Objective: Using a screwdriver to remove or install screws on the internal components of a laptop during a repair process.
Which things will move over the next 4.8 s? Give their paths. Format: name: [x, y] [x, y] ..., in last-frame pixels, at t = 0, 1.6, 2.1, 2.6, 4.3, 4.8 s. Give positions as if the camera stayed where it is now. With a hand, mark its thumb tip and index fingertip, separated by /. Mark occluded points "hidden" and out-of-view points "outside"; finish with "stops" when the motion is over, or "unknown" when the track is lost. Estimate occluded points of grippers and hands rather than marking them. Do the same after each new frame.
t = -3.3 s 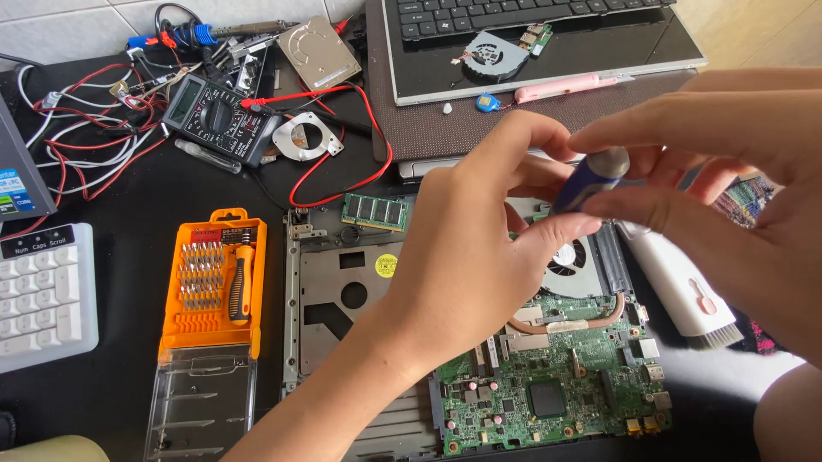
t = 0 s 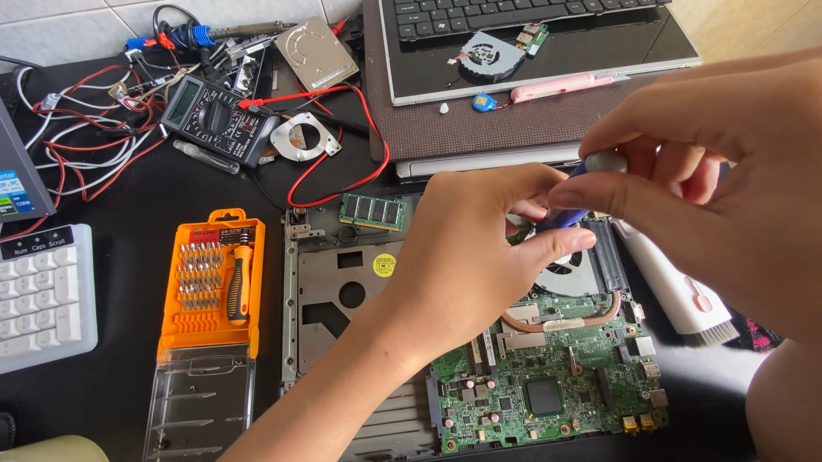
blue screwdriver with silver cap: [570, 205] [562, 204] [556, 208] [571, 196] [569, 188] [567, 173]
left hand: [587, 237]/[578, 214] [595, 239]/[572, 197] [577, 233]/[568, 220] [571, 235]/[564, 239] [576, 220]/[549, 234] [571, 231]/[558, 229]

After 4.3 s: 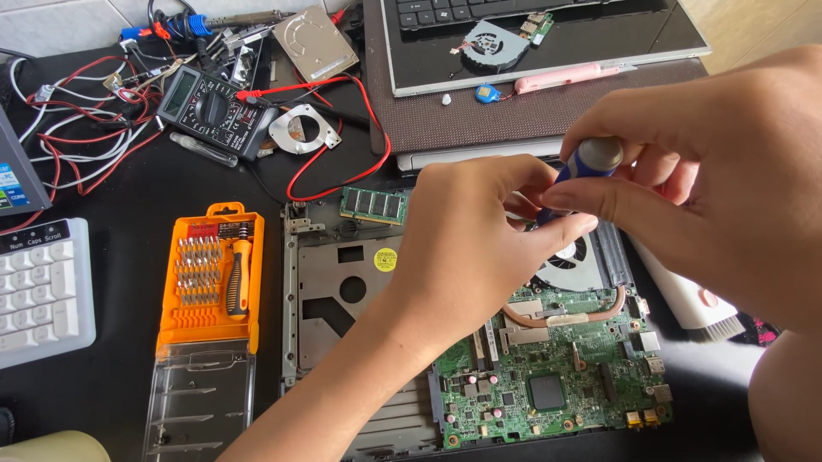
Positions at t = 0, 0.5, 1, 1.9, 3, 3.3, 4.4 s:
left hand: [581, 210]/[553, 224] [575, 220]/[562, 219] [578, 226]/[566, 227] [571, 216]/[560, 234] [561, 215]/[568, 238] [565, 218]/[565, 227] [569, 219]/[537, 244]

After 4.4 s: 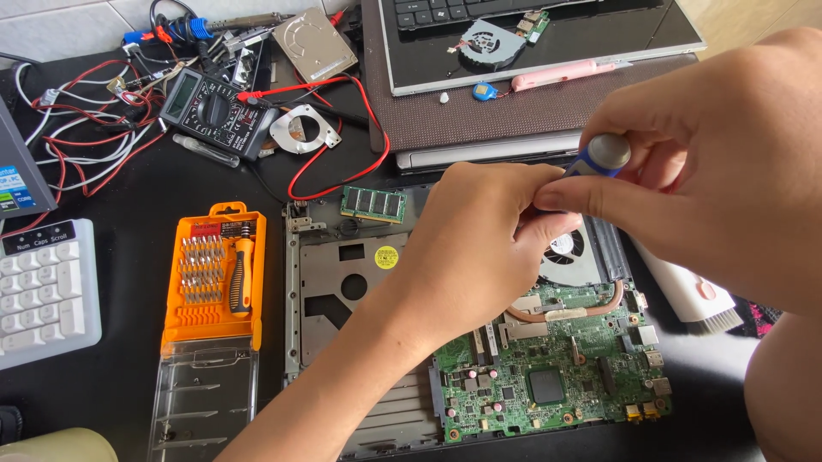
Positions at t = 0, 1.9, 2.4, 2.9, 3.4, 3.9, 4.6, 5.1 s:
blue screwdriver with silver cap: [582, 171] [579, 178] [574, 168] [579, 170] [570, 203] [569, 198] [576, 196] [566, 199]
left hand: [565, 212]/[534, 236] [576, 219]/[568, 207] [580, 209]/[566, 217] [564, 216]/[539, 237] [581, 223]/[569, 220] [589, 205]/[545, 231] [583, 219]/[575, 218] [590, 207]/[562, 224]

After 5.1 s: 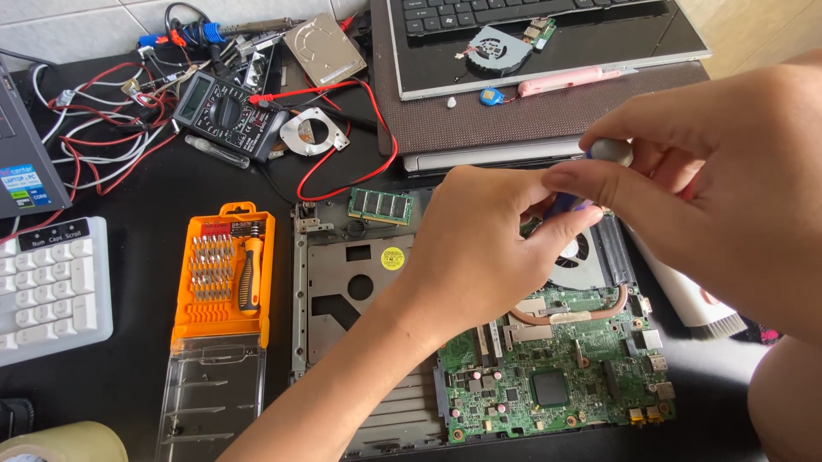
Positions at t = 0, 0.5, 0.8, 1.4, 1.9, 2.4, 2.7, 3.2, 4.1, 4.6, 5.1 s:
blue screwdriver with silver cap: [570, 201] [579, 184] [583, 187] [584, 178] [583, 188] [593, 196] [591, 191] [586, 193] [580, 193] [586, 191] [590, 182]
left hand: [594, 209]/[566, 226] [566, 218]/[552, 229] [598, 233]/[573, 225] [577, 222]/[569, 236] [591, 242]/[570, 239] [574, 224]/[553, 242] [576, 230]/[566, 234] [591, 228]/[558, 247] [574, 226]/[549, 237] [584, 225]/[551, 245] [577, 221]/[548, 237]
right hand: [559, 169]/[602, 193] [577, 182]/[560, 149] [581, 176]/[572, 163] [560, 191]/[580, 178] [560, 208]/[594, 194] [558, 238]/[568, 168] [576, 214]/[589, 199] [571, 214]/[589, 200] [573, 208]/[583, 192] [570, 207]/[599, 196] [556, 187]/[663, 214]

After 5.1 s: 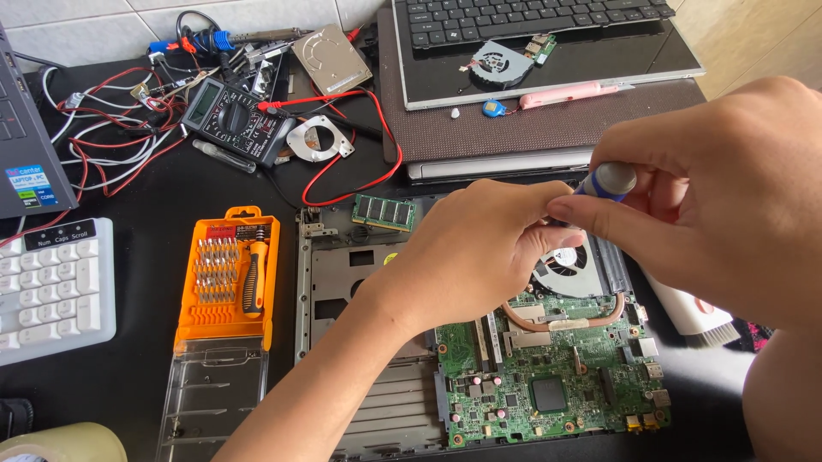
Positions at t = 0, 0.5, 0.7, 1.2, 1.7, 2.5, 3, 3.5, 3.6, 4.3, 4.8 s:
blue screwdriver with silver cap: [588, 191] [590, 188] [589, 182] [592, 204] [596, 199] [584, 203] [588, 208] [592, 204] [588, 198] [580, 215] [590, 203]
left hand: [575, 228]/[547, 244] [590, 239]/[589, 247] [590, 229]/[570, 244] [575, 230]/[561, 254] [589, 249]/[543, 254] [558, 242]/[563, 215] [552, 244]/[556, 216] [550, 246]/[550, 224] [547, 242]/[540, 231] [552, 252]/[561, 164] [552, 246]/[559, 181]
right hand: [556, 196]/[657, 224] [542, 187]/[670, 221] [530, 200]/[617, 215] [563, 224]/[602, 210] [553, 214]/[612, 205] [564, 224]/[574, 200] [570, 227]/[579, 209] [551, 210]/[590, 221] [541, 205]/[598, 218] [561, 237]/[560, 231] [549, 220]/[581, 216]

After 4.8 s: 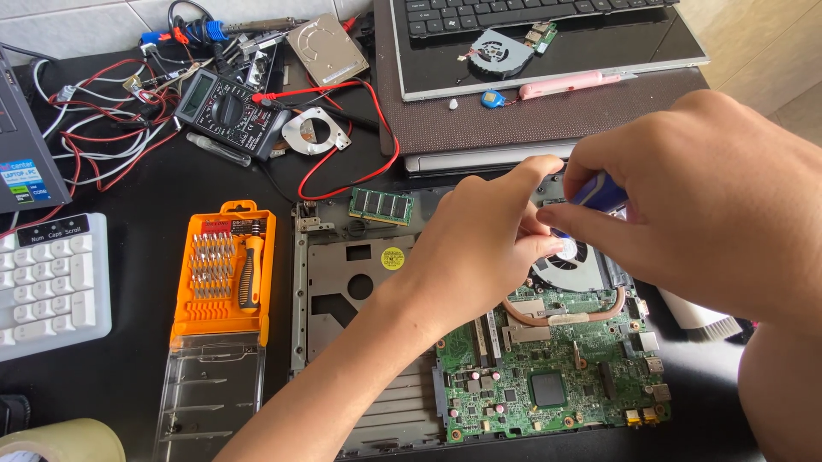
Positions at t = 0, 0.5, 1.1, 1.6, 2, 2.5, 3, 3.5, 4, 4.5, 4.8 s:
blue screwdriver with silver cap: [591, 196] [581, 205] [585, 196] [581, 207] [580, 199] [587, 193] [592, 189] [588, 201] [592, 201] [600, 196] [587, 212]
left hand: [552, 241]/[559, 174] [548, 242]/[563, 203] [553, 244]/[558, 195] [541, 240]/[562, 176] [547, 242]/[557, 184] [551, 243]/[554, 189] [546, 241]/[553, 182] [549, 244]/[527, 246] [543, 240]/[523, 255] [547, 242]/[517, 258] [550, 242]/[530, 260]
right hand: [549, 214]/[581, 210] [552, 231]/[545, 202] [545, 213]/[560, 200] [545, 243]/[531, 191] [562, 220]/[546, 180] [552, 214]/[567, 192] [540, 216]/[563, 172] [566, 221]/[569, 216] [543, 230]/[562, 206] [534, 224]/[561, 171] [572, 230]/[568, 208]

